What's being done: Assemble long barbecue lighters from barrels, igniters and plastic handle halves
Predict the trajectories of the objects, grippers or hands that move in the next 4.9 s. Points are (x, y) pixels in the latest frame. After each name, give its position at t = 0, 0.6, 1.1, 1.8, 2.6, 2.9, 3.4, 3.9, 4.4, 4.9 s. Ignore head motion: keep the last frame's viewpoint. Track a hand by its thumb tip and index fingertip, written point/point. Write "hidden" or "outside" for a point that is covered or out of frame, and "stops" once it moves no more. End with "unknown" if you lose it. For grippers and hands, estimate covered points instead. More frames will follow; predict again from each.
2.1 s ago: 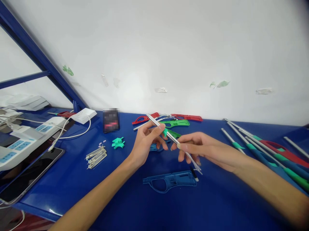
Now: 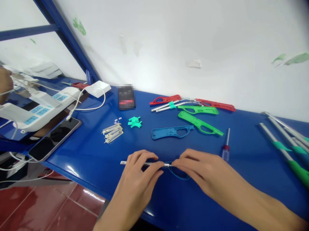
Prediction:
blue plastic handle half: (186, 171) (183, 170) (182, 170) (184, 172) (192, 171) stops
left hand: (156, 168)/(164, 164) (150, 169)/(162, 165) (151, 167)/(162, 166) (148, 167)/(160, 167) (152, 166)/(164, 165) (167, 169)/(177, 161) (175, 163)/(181, 158) (171, 162)/(180, 161) (171, 164)/(180, 161) (173, 164)/(181, 161)
right hand: (185, 164)/(170, 168) (181, 167)/(173, 167) (182, 166)/(173, 166) (184, 178)/(176, 164) (208, 178)/(201, 167) (209, 174)/(201, 172) (210, 170)/(202, 168) (207, 171)/(201, 171) (207, 173)/(200, 172) (201, 171)/(193, 161)

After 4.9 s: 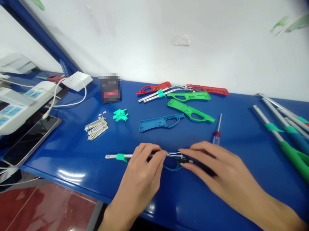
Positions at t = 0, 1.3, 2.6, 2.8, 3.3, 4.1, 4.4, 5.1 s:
left hand: (161, 156)/(168, 153) (156, 163)/(168, 157) (154, 164)/(168, 159) (153, 166)/(169, 160) (159, 166)/(169, 164) (172, 153)/(180, 159) (173, 155)/(179, 164) (173, 148)/(177, 150)
right hand: (189, 161)/(181, 151) (190, 160)/(183, 154) (187, 162)/(178, 159) (186, 162)/(178, 160) (184, 160)/(179, 161) (187, 160)/(182, 159) (189, 160)/(184, 159) (190, 158)/(191, 154)

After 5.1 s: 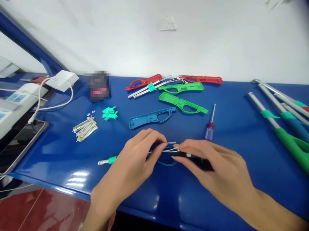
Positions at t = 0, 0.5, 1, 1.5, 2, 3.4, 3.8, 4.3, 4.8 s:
metal lighter barrel with green collar and wired igniter: (126, 157) (126, 158) (124, 159) (124, 158) (126, 155) (129, 151) stops
blue plastic handle half: (174, 157) (174, 155) (174, 154) (175, 153) (177, 153) (181, 151) stops
left hand: (163, 144)/(167, 146) (152, 153)/(161, 151) (155, 157)/(161, 154) (152, 154)/(161, 151) (151, 152)/(163, 148) (164, 160)/(178, 154) (164, 160)/(177, 154) (177, 163)/(180, 156) (173, 161)/(177, 152)
right hand: (181, 153)/(181, 149) (180, 157)/(179, 158) (182, 155)/(177, 156) (193, 156)/(181, 155) (192, 156)/(181, 156) (203, 159)/(188, 157) (203, 165)/(184, 161) (209, 179)/(184, 169) (196, 161)/(184, 156)

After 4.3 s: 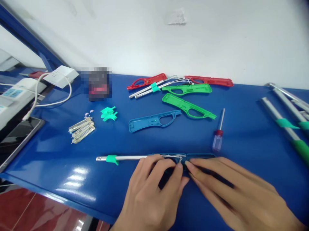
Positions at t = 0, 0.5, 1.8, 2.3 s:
right hand: (216, 195)/(188, 181) (203, 175)/(189, 167) (205, 175)/(192, 175) (213, 191)/(189, 178)

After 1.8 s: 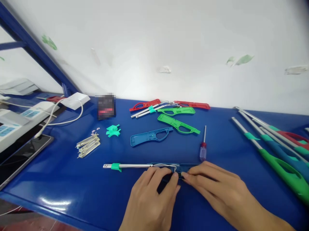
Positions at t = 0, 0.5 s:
right hand: (195, 179)/(185, 181) (207, 200)/(184, 188)

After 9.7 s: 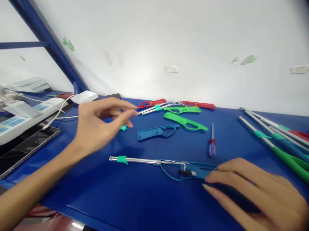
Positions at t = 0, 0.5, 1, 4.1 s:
tiny pale pink part: (137, 111) hidden hidden (178, 183)
left hand: (137, 111)/(136, 111) (172, 154)/(181, 157) (166, 163)/(176, 171) (118, 127)/(120, 130)
right hand: (211, 181)/(202, 175) (199, 176)/(192, 170) (198, 182)/(189, 173) unknown

